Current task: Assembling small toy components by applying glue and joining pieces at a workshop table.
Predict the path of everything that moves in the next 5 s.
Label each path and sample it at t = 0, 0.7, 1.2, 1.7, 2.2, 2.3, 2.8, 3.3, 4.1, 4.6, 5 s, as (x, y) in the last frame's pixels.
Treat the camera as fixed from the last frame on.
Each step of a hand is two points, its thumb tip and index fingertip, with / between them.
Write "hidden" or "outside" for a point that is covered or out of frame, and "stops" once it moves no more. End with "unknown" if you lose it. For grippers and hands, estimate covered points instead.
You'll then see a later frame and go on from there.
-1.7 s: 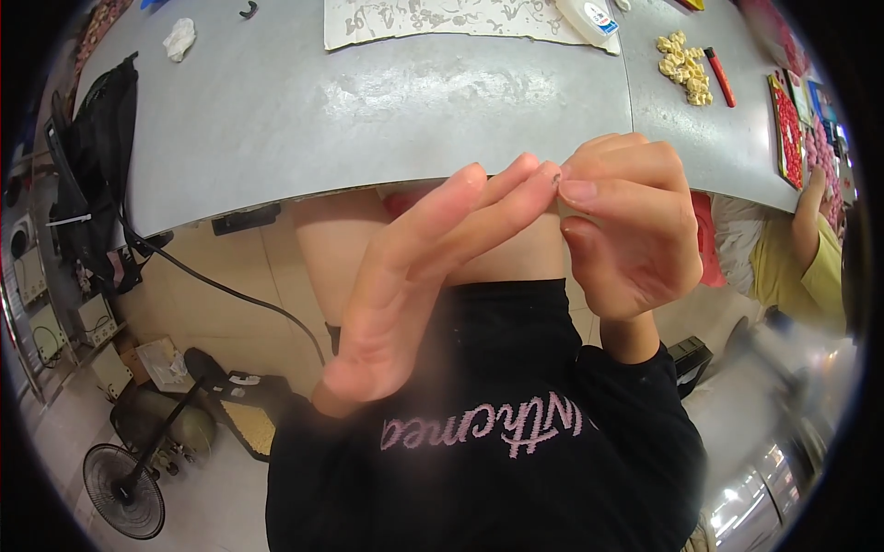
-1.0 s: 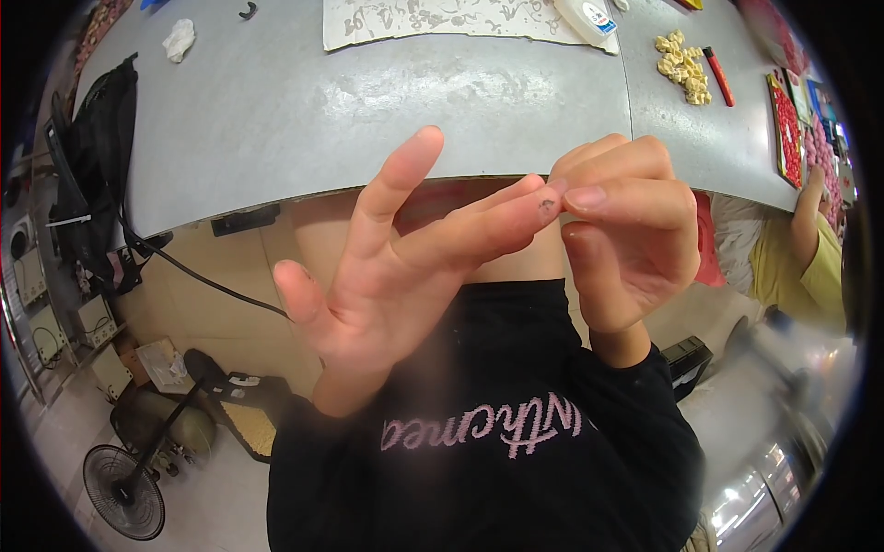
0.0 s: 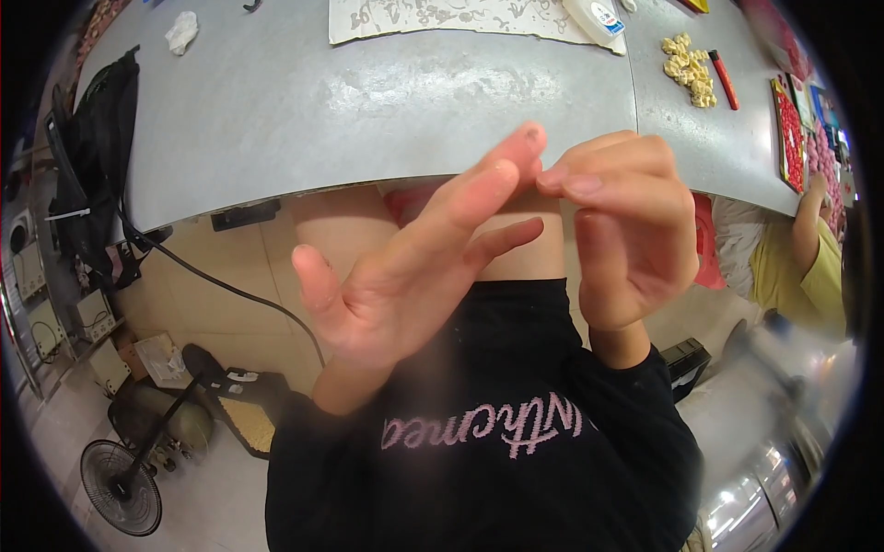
right hand: (585, 204)/(579, 182) (559, 177)/(550, 154) (561, 158)/(549, 149) (564, 174)/(565, 151) (552, 158)/(545, 151) (555, 156)/(546, 143) (537, 164)/(526, 130) (503, 150)/(483, 129) (459, 143)/(397, 127) (473, 147)/(456, 147) (476, 156)/(461, 139)

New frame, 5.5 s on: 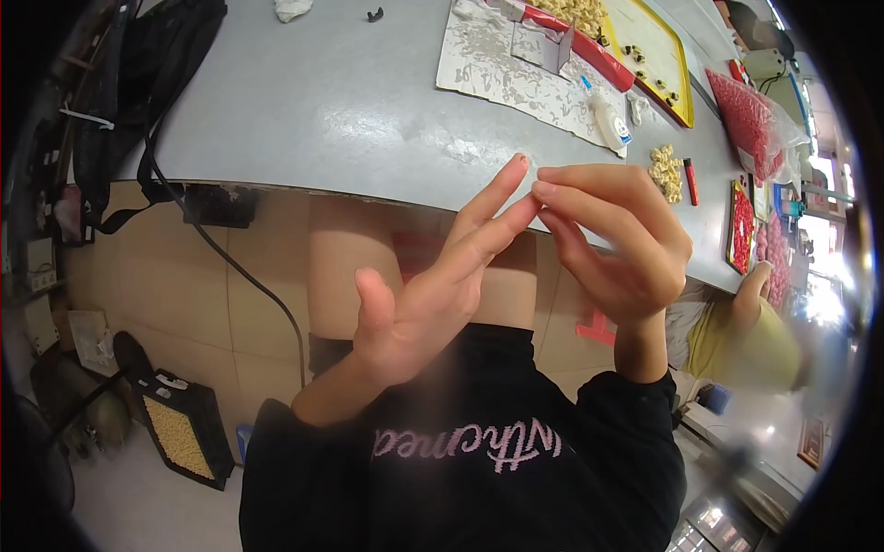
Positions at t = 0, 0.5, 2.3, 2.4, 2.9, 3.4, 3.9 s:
right hand: (552, 209)/(552, 180) (551, 208)/(567, 192) (563, 203)/(571, 187) (558, 206)/(565, 189) (512, 225)/(524, 204) (523, 223)/(534, 198) (534, 199)/(548, 191)

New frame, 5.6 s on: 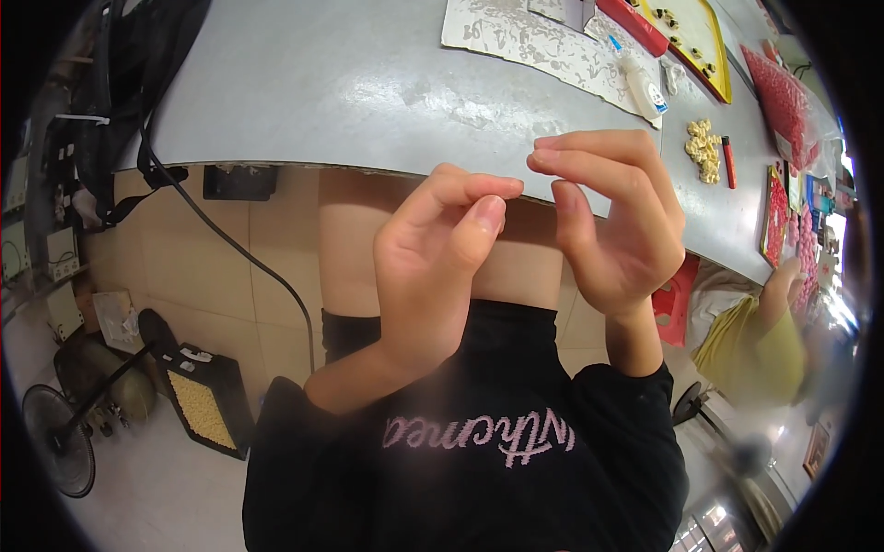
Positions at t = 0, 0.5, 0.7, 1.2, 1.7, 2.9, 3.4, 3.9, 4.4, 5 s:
left hand: (489, 208)/(512, 185) (503, 234)/(526, 159) (512, 246)/(530, 164) (509, 228)/(522, 156) (470, 213)/(480, 118) (478, 263)/(475, 135) (543, 275)/(565, 204) (482, 272)/(540, 154) (536, 272)/(547, 182) (433, 235)/(540, 145)
right hand: (557, 176)/(556, 152) (539, 181)/(557, 158) (538, 191)/(550, 178) (528, 173)/(538, 161) (524, 149)/(515, 127) (535, 193)/(525, 170) (592, 226)/(595, 221) (576, 192)/(573, 185) (590, 217)/(588, 193) (591, 152)/(582, 128)

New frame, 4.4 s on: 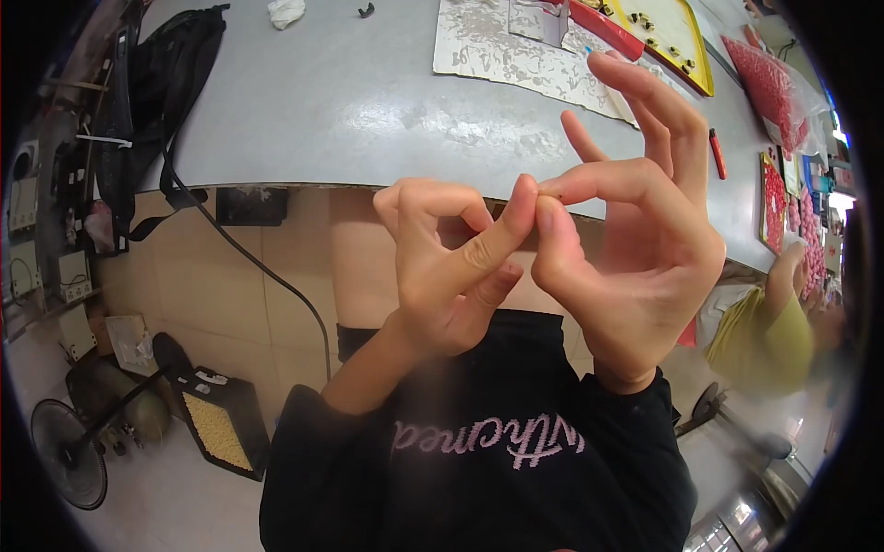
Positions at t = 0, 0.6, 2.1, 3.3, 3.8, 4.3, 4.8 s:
glue bottle with blue nozzle: (617, 90) (617, 90) (617, 90) (617, 90) (713, 97) (780, 127) (756, 129)
black C-shaped toy piece: (366, 11) (366, 11) (366, 11) (366, 11) (366, 11) (352, 21) (338, 32)
left hand: (526, 264)/(526, 183) (431, 231)/(521, 153) (524, 292)/(523, 277) (319, 16)/(319, 10) (309, 6)/outside (370, 22)/(377, 6) (364, 37)/(353, 26)
right hand: (564, 208)/(556, 186) (561, 153)/(544, 133) (661, 174)/(660, 164) (586, 97)/(613, 82) (627, 121)/(648, 96) (703, 131)/(700, 121) (711, 148)/(708, 133)

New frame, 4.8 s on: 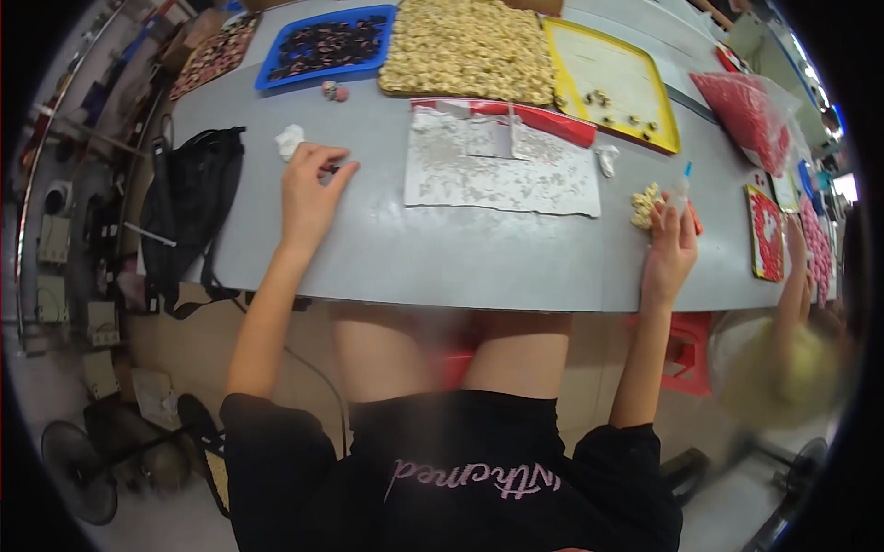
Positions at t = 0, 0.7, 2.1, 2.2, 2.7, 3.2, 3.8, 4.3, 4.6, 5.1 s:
glue bottle with blue nozzle: (678, 200) (663, 140) (609, 124) (602, 130) (587, 133) (583, 130) (586, 130) (585, 130) (584, 130) (591, 129)
black C-shaped toy piece: (330, 170) hidden (537, 183) (531, 179) stops
left hand: (353, 168)/(344, 158) (405, 149)/(412, 136) (531, 202)/(530, 175) (529, 202)/(522, 169) (533, 206)/(519, 160) (532, 208)/(516, 158) (529, 207)/(514, 156) (529, 209)/(517, 156) (529, 209)/(515, 155) (527, 206)/(511, 153)
right hand: (674, 209)/(674, 192) (674, 153)/(657, 132) (637, 109)/(597, 103) (633, 109)/(594, 105) (613, 113)/(580, 111) (608, 112)/(575, 113) (611, 112)/(576, 109) (611, 111)/(579, 110) (611, 112)/(580, 111) (624, 113)/(591, 112)

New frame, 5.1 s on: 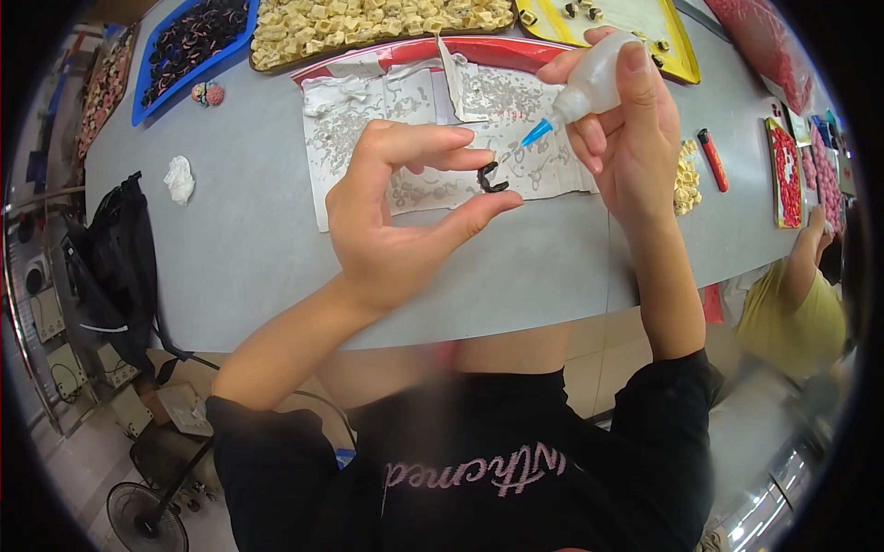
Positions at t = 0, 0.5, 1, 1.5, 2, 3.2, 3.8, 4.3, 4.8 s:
glue bottle with blue nozzle: (597, 77) (643, 120) (572, 169) stops
black C-shaped toy piece: (489, 178) (453, 133) (468, 135) (481, 140) (527, 220) (532, 231) (539, 243) (549, 308) (537, 323)
cream plastic toy piece: hidden hidden hidden hidden (564, 201) (547, 230) (551, 245) (560, 312) (548, 328)
left hand: (496, 203)/(453, 137) (472, 155)/(409, 101) (483, 153)/(436, 107) (494, 159)/(450, 120) (535, 237)/(522, 206) (536, 243)/(526, 211) (541, 254)/(539, 226) (541, 304)/(559, 303) (539, 318)/(546, 312)
right hand: (650, 48)/(587, 38) (617, 124)/(650, 95) (656, 161)/(658, 148) (658, 152)/(652, 135) (574, 213)/(572, 152) (557, 237)/(507, 212) (563, 252)/(521, 226) (561, 320)/(536, 300) (551, 336)/(526, 316)

